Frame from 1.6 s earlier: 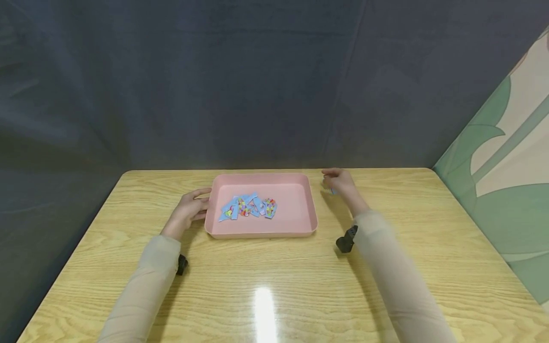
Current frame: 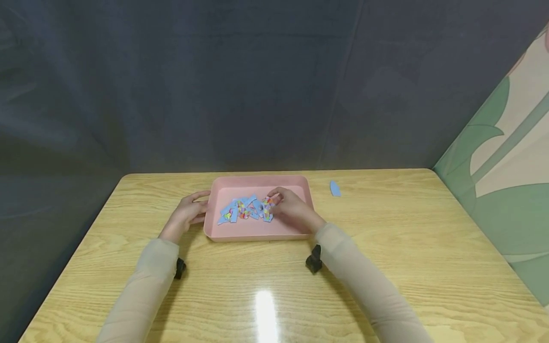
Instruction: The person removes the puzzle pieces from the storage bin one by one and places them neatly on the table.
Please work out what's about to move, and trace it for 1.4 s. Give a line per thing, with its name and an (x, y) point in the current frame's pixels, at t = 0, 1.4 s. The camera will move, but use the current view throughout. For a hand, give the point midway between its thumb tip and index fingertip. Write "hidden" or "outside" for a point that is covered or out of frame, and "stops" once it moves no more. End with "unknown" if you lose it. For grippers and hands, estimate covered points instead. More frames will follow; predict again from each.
multicolored puzzle piece: (269, 209) (335, 182)
right hand: (275, 205) (345, 182)

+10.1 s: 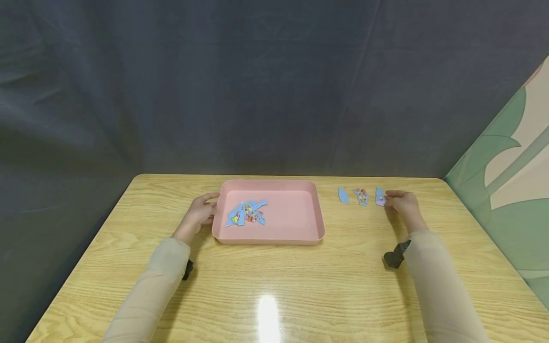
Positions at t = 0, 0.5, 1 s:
right hand: (392, 196) (357, 184) (302, 194)

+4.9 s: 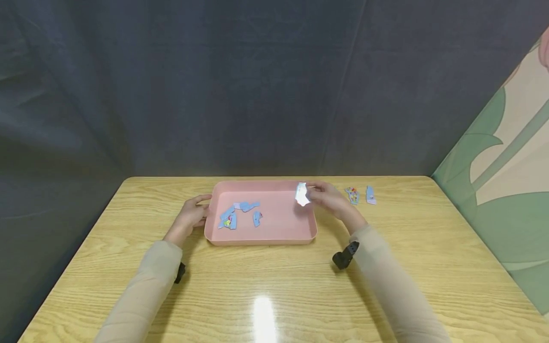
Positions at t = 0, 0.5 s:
red and yellow patterned puzzle piece: (302, 194) (330, 188)
right hand: (312, 190) (338, 184)

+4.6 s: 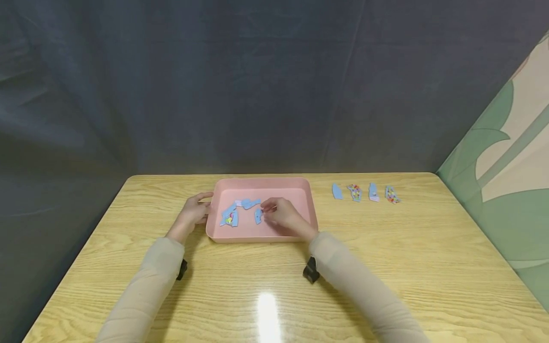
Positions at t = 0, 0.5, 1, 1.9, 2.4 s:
small blue puzzle piece with red mark: (258, 216) (259, 216) (258, 217) (256, 217) (281, 192)
right hand: (269, 212) (265, 213) (263, 216) (262, 217) (287, 193)

